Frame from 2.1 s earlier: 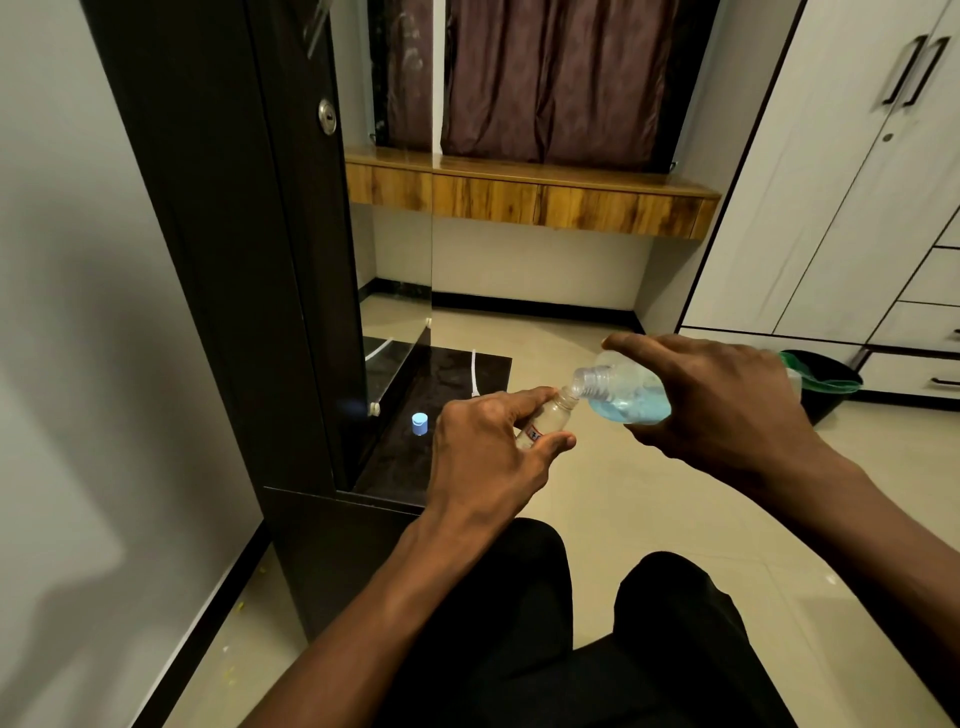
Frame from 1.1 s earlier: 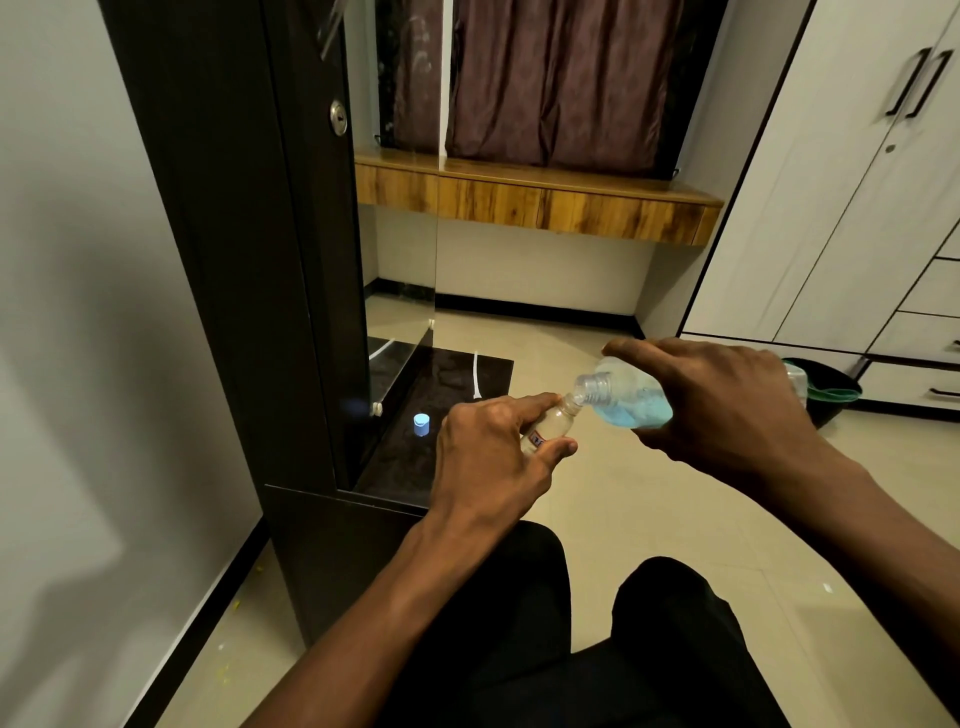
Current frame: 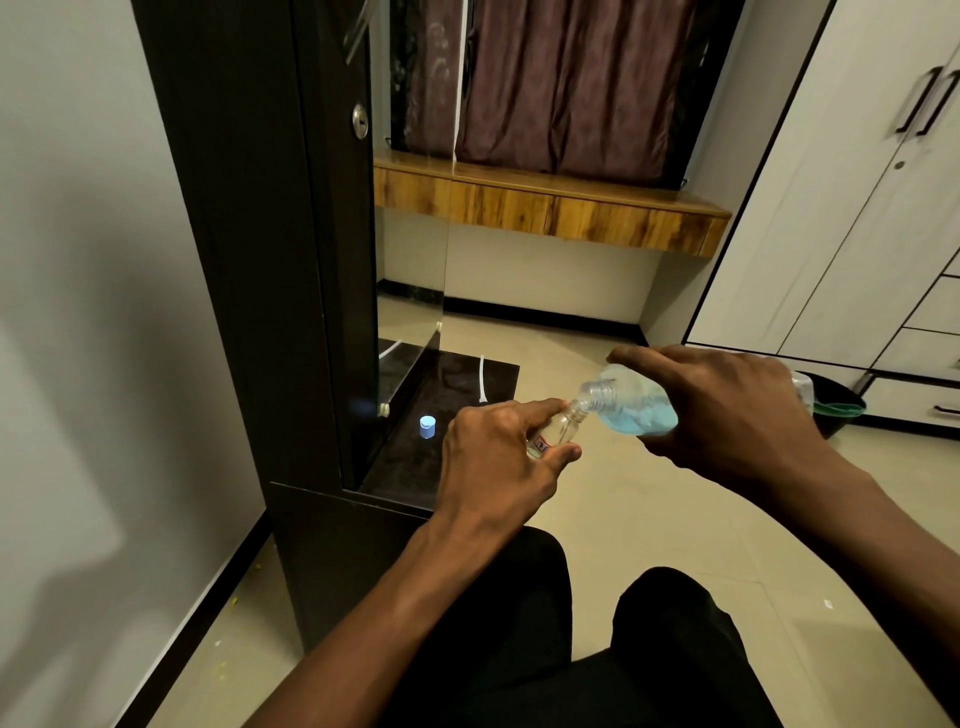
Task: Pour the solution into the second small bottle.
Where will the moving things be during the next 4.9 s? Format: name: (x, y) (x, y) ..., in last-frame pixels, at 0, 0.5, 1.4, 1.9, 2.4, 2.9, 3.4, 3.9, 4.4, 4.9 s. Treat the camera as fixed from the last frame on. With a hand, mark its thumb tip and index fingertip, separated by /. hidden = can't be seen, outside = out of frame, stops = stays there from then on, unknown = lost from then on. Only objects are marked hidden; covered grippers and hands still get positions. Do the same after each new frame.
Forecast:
large clear labeled solution bottle: (666, 402) (667, 402) (666, 400) (666, 400) (663, 399) (637, 433) (593, 436) (597, 443) (591, 447) (601, 409)
small clear bottle: (557, 432) (558, 431) (555, 432) (554, 432) (552, 429) (530, 415) (448, 430) (431, 443) stops
left hand: (584, 442)/(558, 390) (583, 442)/(560, 390) (581, 442)/(558, 393) (582, 441)/(560, 393) (579, 439)/(556, 391) (560, 428)/(534, 380) (468, 439)/(446, 403) (449, 452)/(428, 419) (447, 450)/(423, 418) (559, 399)/(548, 317)
right hand: (666, 434)/(623, 351) (668, 437)/(623, 353) (659, 435)/(619, 352) (664, 441)/(620, 356) (647, 436)/(613, 350) (585, 432)/(615, 342) (563, 411)/(594, 339) (567, 421)/(599, 350) (564, 424)/(589, 355) (589, 378)/(607, 317)

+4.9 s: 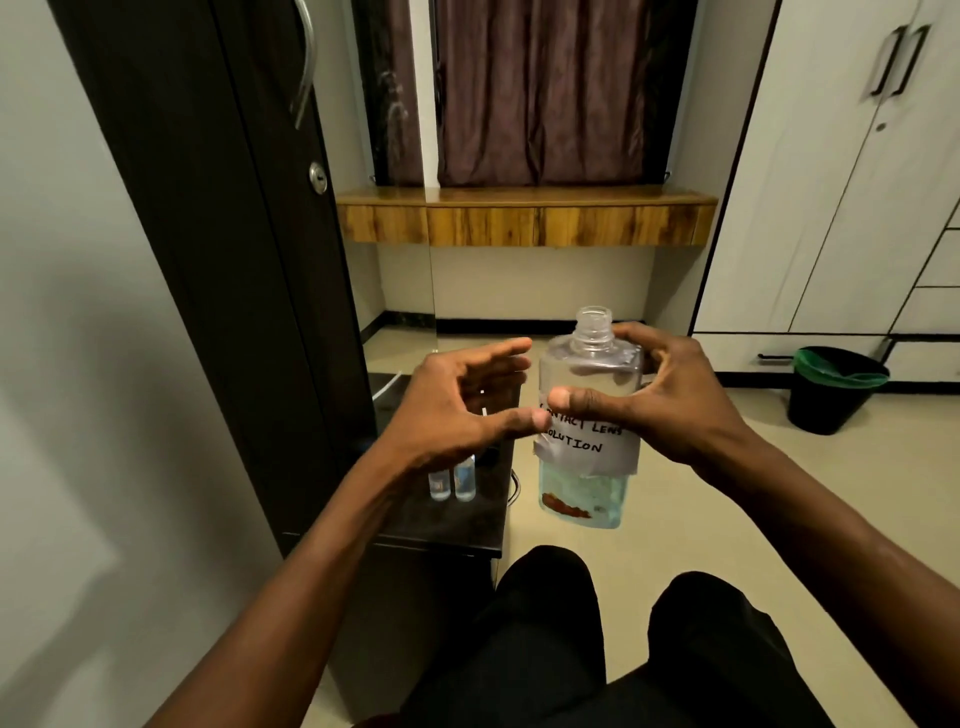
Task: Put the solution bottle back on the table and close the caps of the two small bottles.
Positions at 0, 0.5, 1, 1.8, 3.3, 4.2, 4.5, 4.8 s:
large clear labeled solution bottle: (586, 428) (567, 385) (468, 333) (442, 371) (428, 374) stops
small clear bottle: (439, 482) (439, 482) (439, 482) (439, 482) (437, 478) (442, 435) (464, 426) (486, 415)
small blue cap: (430, 457) (430, 457) (430, 457) (430, 457) (431, 452) (449, 389) (470, 387) (489, 378)
left hand: (541, 424)/(525, 342) (557, 371)/(538, 293) (489, 321)/(440, 280) (444, 379)/(408, 349) (453, 488)/(435, 450) (460, 445)/(439, 413) (485, 439)/(463, 402) (506, 421)/(489, 392)
right hand: (564, 401)/(578, 336) (556, 347)/(563, 291) (452, 314)/(473, 264) (434, 374)/(437, 331) (446, 447)/(423, 447) (459, 387)/(440, 372) (488, 382)/(459, 370) (504, 372)/(476, 361)

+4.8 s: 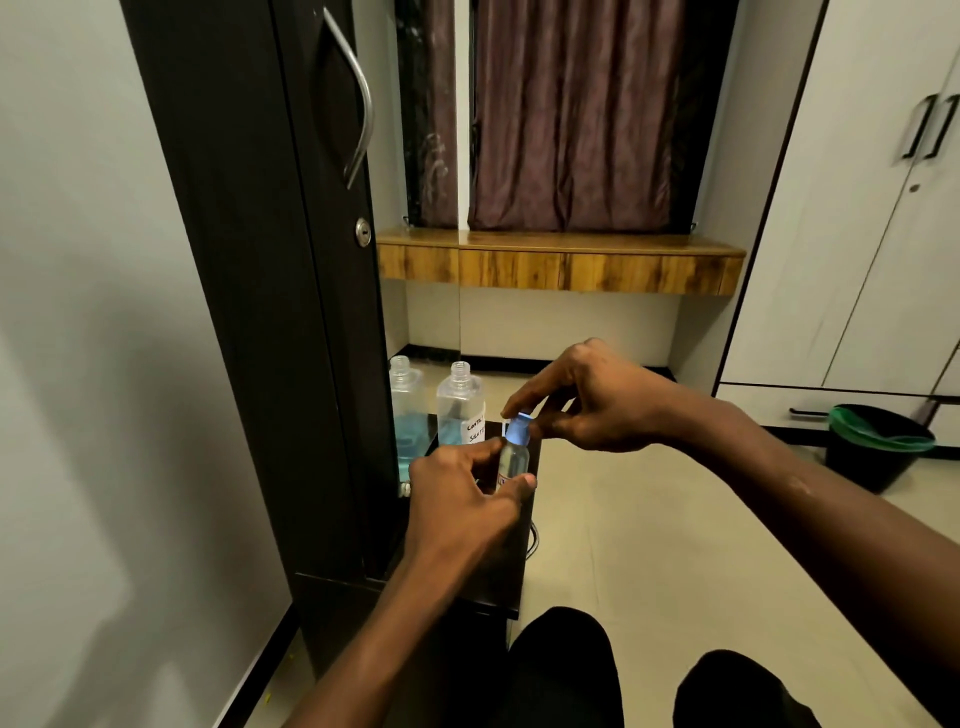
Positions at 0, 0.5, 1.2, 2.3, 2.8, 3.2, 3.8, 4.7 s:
small clear bottle: (513, 465) (512, 465) (506, 459) (440, 500) (444, 521) stops
small clear bottle: (484, 527) (484, 527) (484, 527) (484, 527) (484, 527) (484, 527) (483, 527) (489, 483)
small blue cap: (519, 429) (518, 436) (508, 426) (443, 477) (444, 498) stops
small blue cap: hidden hidden hidden hidden (476, 505) (476, 505) (487, 477) (507, 424)
left hand: (533, 474)/(517, 441) (530, 470)/(511, 434) (526, 467)/(509, 434) (460, 509)/(448, 481) (457, 531)/(441, 498) (452, 535)/(429, 497) (505, 532)/(466, 505) (512, 489)/(489, 458)
right hand: (534, 423)/(506, 410) (494, 422)/(521, 424) (501, 424)/(482, 403) (440, 479)/(424, 468) (485, 460)/(461, 461) (507, 481)/(474, 480) (502, 507)/(480, 503) (523, 427)/(493, 409)

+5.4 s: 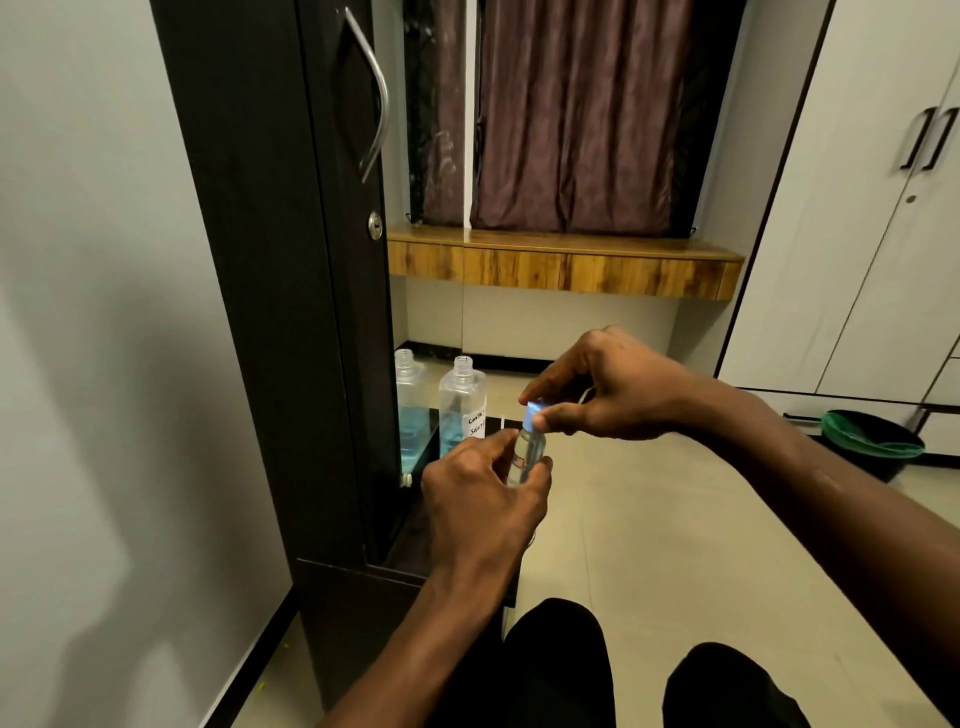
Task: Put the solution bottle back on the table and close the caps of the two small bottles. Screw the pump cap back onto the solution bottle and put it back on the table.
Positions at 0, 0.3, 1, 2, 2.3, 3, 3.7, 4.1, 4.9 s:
small clear bottle: (526, 455) (519, 454) (510, 455) (478, 486) (475, 505) (468, 517) stops
small blue cap: (534, 416) (527, 414) (511, 423) (477, 460) (472, 477) (462, 487) (470, 484) stops
left hand: (550, 459)/(522, 428) (542, 454)/(515, 426) (531, 457)/(503, 430) (483, 513)/(440, 475) (472, 540)/(436, 498) (471, 541)/(446, 508) (485, 398)/(441, 359) (496, 395)/(439, 364) (498, 394)/(447, 378)
right hand: (534, 419)/(524, 404) (522, 388)/(515, 385) (493, 406)/(523, 415) (491, 464)/(464, 448) (483, 476)/(456, 455) (477, 489)/(449, 457) (539, 451)/(514, 432) (517, 466)/(490, 458) (513, 480)/(488, 472)

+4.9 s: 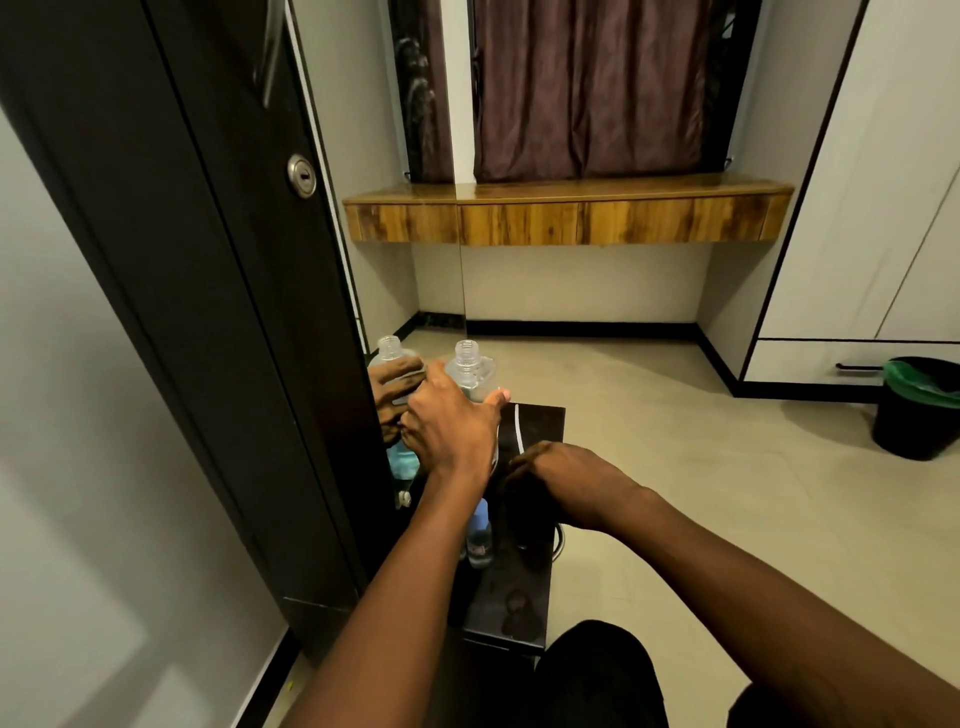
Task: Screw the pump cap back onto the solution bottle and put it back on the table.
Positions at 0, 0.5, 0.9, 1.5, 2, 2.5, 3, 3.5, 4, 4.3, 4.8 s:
large clear labeled solution bottle: (473, 398) (532, 415) (641, 475) (713, 529) (735, 515) (769, 498) (763, 492) (770, 488) (739, 474) (736, 477) (679, 460)
black pump cap with white tube: (522, 471) (600, 453) (783, 348) outside (902, 179) (837, 288) (838, 294) (847, 288) (809, 291) (792, 292) (732, 297)
left hand: (509, 387)/(444, 371) (571, 385)/(503, 333) (680, 463)/(634, 372) (759, 512)/(711, 417) (780, 486)/(720, 371) (835, 456)/(744, 328) (844, 459)/(762, 327) (843, 441)/(765, 324) (804, 439)/(725, 313) (788, 442)/(744, 337) (705, 431)/(674, 330)
right hand: (532, 491)/(503, 481) (643, 468)/(585, 463) (780, 379)/(747, 329) outside (892, 211)/(836, 164) (845, 315)/(778, 258) (891, 258)/(834, 194) (821, 264)/(802, 171) (797, 283)/(785, 182) (756, 293)/(785, 198) (687, 337)/(696, 248)

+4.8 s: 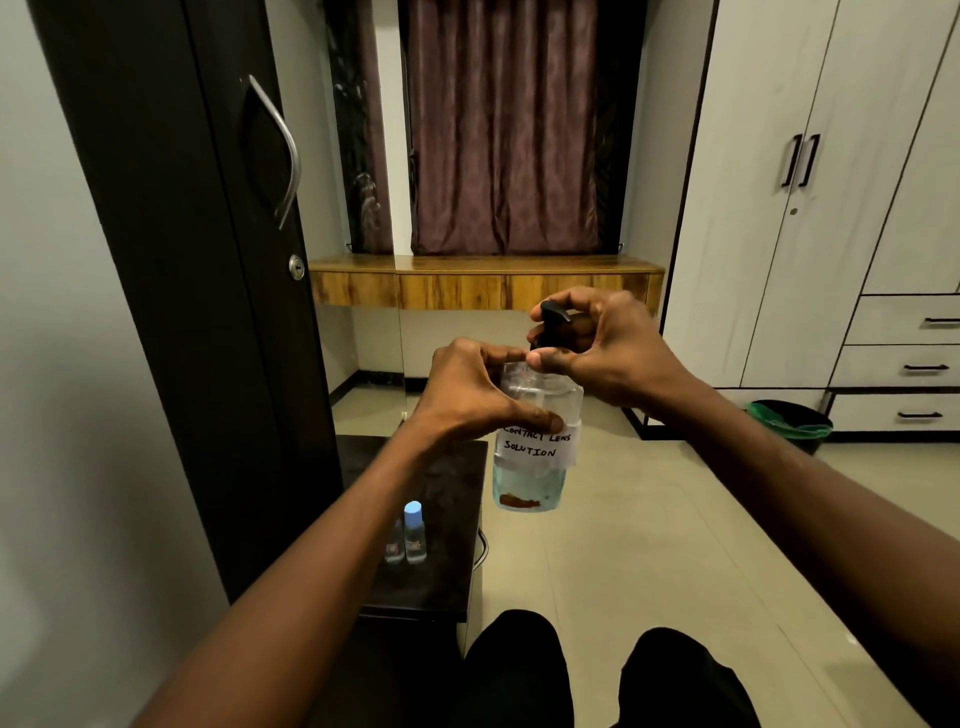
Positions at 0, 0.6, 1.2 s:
large clear labeled solution bottle: (535, 437) (436, 440) (406, 473)
black pump cap with white tube: (550, 339) (442, 367) (409, 396)
left hand: (550, 419)/(535, 362) (450, 438)/(437, 402) (423, 463)/(393, 432)
right hand: (532, 362)/(536, 313) (427, 383)/(429, 348) (399, 413)/(401, 385)

